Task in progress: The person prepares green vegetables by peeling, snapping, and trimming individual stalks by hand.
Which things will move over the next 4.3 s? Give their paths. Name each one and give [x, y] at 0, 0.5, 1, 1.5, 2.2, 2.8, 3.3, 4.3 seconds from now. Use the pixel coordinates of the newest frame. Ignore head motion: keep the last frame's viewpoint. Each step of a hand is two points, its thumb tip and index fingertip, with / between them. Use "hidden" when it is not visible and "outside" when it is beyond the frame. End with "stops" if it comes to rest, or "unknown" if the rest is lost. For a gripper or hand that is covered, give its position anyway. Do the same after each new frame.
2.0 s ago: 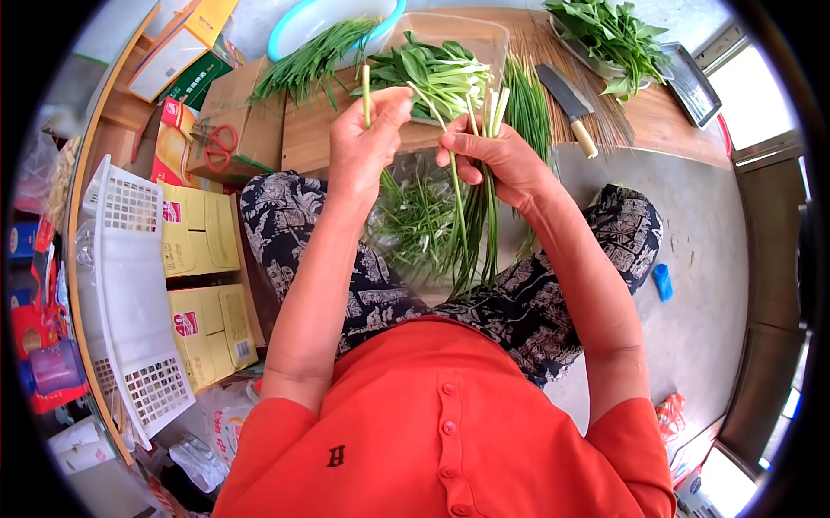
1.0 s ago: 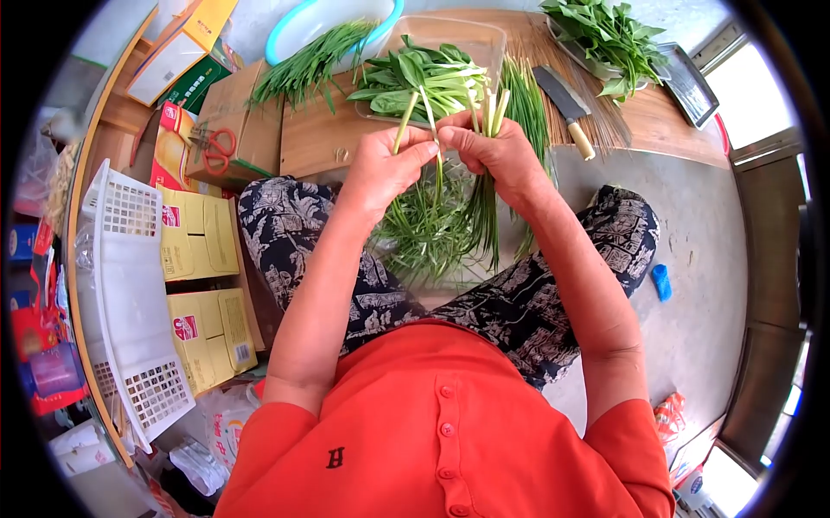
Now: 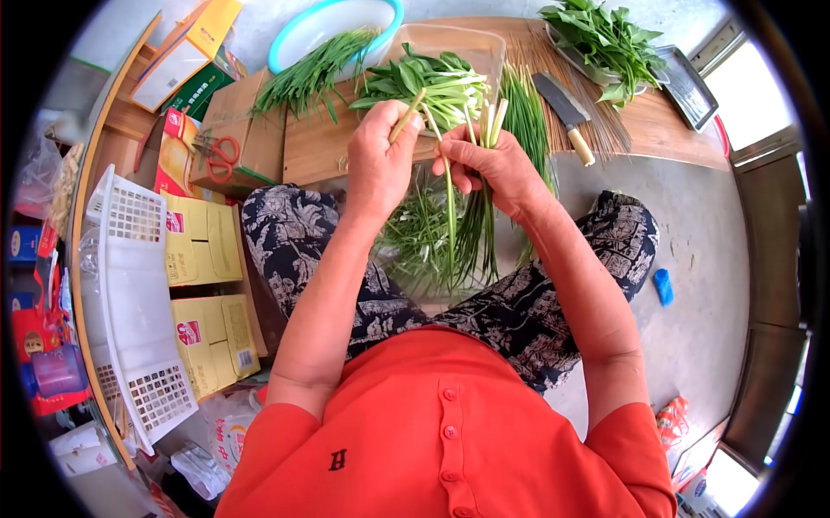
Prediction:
small bunch of garlic chives: [481, 188] [482, 189] [482, 189] [484, 191] [482, 193] [485, 178] [497, 178] [471, 188]
single garlic chive stalk: [405, 120] [389, 114] [401, 116] [387, 116] [406, 134] [427, 135] [455, 157] [432, 144]
left hand: [418, 118]/[414, 130] [405, 109]/[408, 124] [418, 118]/[414, 130] [419, 123]/[423, 123] [440, 144]/[439, 151] [452, 158]/[451, 158] [444, 155]/[452, 154] [413, 127]/[409, 125]

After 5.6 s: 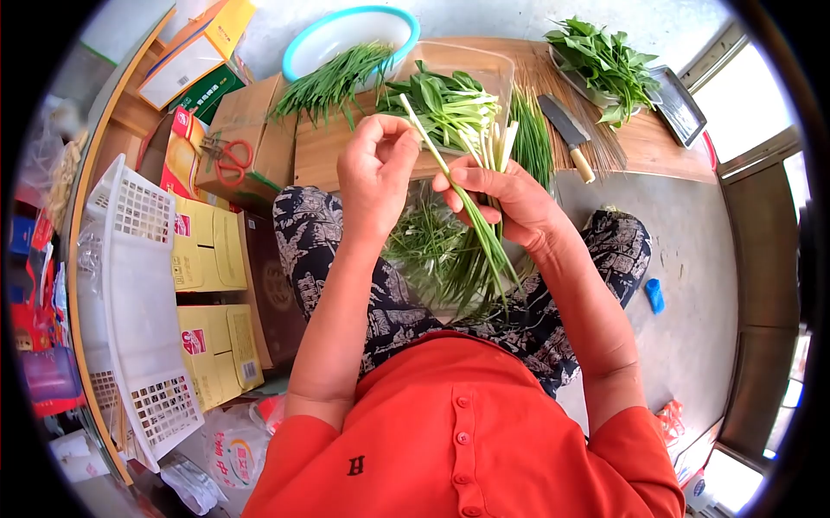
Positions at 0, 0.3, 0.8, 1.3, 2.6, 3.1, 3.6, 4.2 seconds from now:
small bunch of garlic chives: [485, 214] [504, 224] [496, 225] [519, 169] [495, 157] [532, 158] [582, 124] [561, 110]
single garlic chive stalk: [451, 179] [476, 176] [465, 195] hidden hidden hidden hidden hidden
left hand: [414, 133]/[413, 134] [361, 130]/[364, 131] [443, 130]/[446, 127] [417, 117]/[430, 112] [512, 193]/[512, 188] [510, 223]/[508, 221] [395, 230]/[397, 233] [435, 144]/[428, 122]
right hand: [458, 172]/[443, 183] [482, 177]/[469, 181] [462, 177]/[451, 180] [523, 94]/[500, 114] [512, 95]/[475, 67] [592, 54]/[575, 66] [687, 90]/[686, 98] [668, 72]/[667, 77]

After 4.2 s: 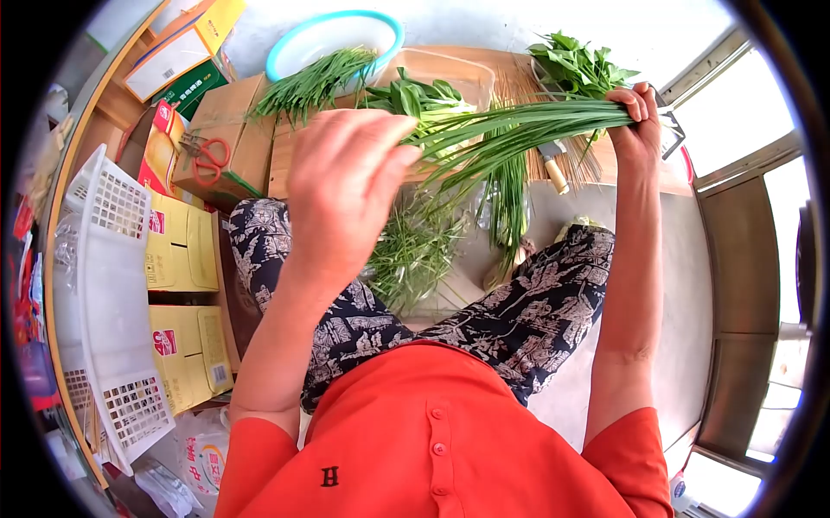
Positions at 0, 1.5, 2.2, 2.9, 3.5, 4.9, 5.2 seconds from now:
small bunch of garlic chives: [538, 122] [527, 145] [526, 147] [507, 101] [499, 116] [541, 106] [537, 104]
left hand: [409, 150]/[403, 128] [450, 160]/[450, 170] [443, 161]/[438, 165] [493, 190]/[497, 173] [493, 199]/[496, 211] [436, 152]/[444, 150] [439, 156]/[458, 176]
right hand: [649, 87]/[648, 92] [655, 76]/[654, 83] [651, 78]/[648, 84] [637, 62]/[624, 55] [625, 60]/[609, 59] [656, 68]/[645, 63] [655, 60]/[643, 55]

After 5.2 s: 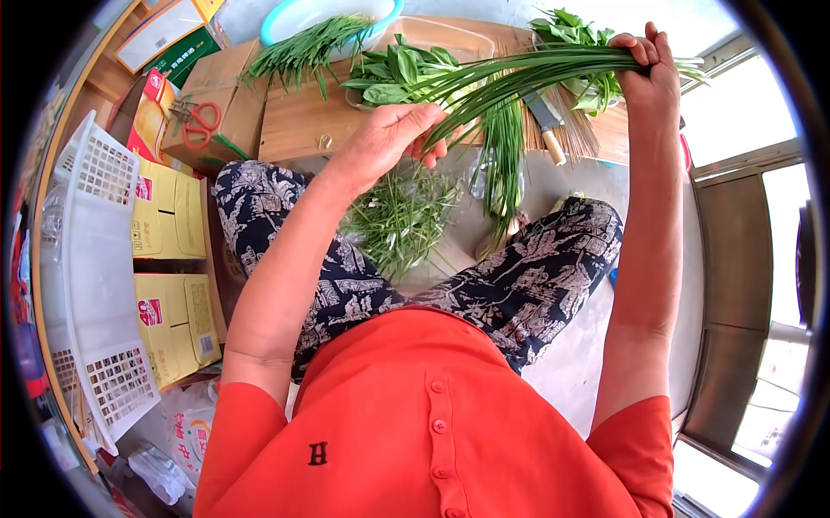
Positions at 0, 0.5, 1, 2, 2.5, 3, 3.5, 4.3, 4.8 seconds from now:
small bunch of garlic chives: [538, 69] [532, 76] [542, 62] [539, 67] [539, 82] [558, 97] [564, 130] stops
left hand: [438, 106]/[457, 129] [443, 128]/[444, 150] [387, 166]/[393, 161] [434, 142]/[453, 157] [406, 141]/[415, 163] [352, 152]/[363, 161] [406, 119]/[438, 140] [458, 153]/[466, 158] [418, 133]/[424, 137]
right hand: [660, 37]/[649, 31] [654, 40]/[642, 33] [668, 52]/[657, 44] [662, 43]/[653, 36] [653, 46]/[638, 36] [675, 62]/[669, 60] [670, 60]/[667, 61] [665, 50]/[654, 46] [673, 56]/[662, 52]

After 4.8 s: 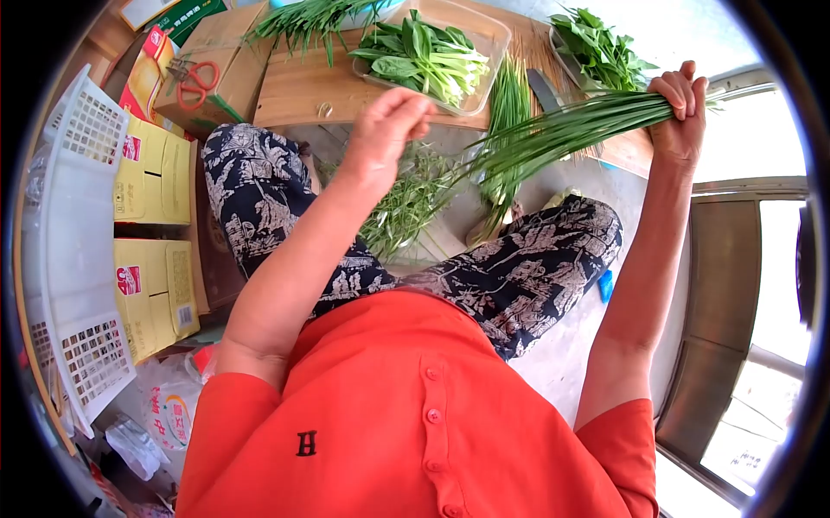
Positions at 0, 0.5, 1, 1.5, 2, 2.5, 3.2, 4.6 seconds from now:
small bunch of garlic chives: [581, 124] [576, 127] [581, 116] [576, 95] [571, 105] [583, 132] [518, 135] outside
left hand: [435, 107]/[440, 113] [470, 156]/[470, 173] [459, 171]/[458, 191] [435, 119]/[452, 130] [474, 167]/[491, 182] [368, 156]/[377, 163] [515, 181]/[508, 126] outside
right hand: [703, 77]/[694, 71] [700, 64]/[688, 56] [697, 61]/[688, 57] [702, 55]/[690, 42] [691, 61]/[677, 49] [692, 100]/[682, 91] [544, 72]/[533, 71] [552, 96]/[535, 92]

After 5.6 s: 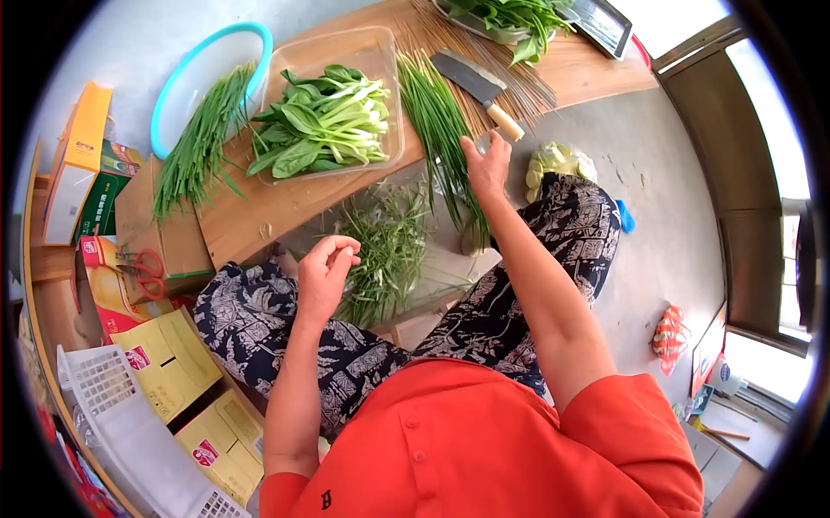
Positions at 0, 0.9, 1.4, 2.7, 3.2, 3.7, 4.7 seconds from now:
large bunch of garlic chives: [438, 127] [431, 140] [410, 168] [481, 140] [384, 190] [353, 222] [339, 238]
left hand: [349, 251]/[354, 246] [454, 166]/[450, 167] [425, 152]/[432, 155] [437, 95]/[442, 102] [380, 150]/[384, 141] [356, 219]/[356, 199] [357, 237]/[349, 225]
right hand: [459, 142]/[491, 133] [457, 198]/[465, 193] [471, 133]/[462, 144] [467, 110]/[462, 113] [397, 219]/[398, 204] [353, 187]/[360, 192] [340, 192]/[351, 195]

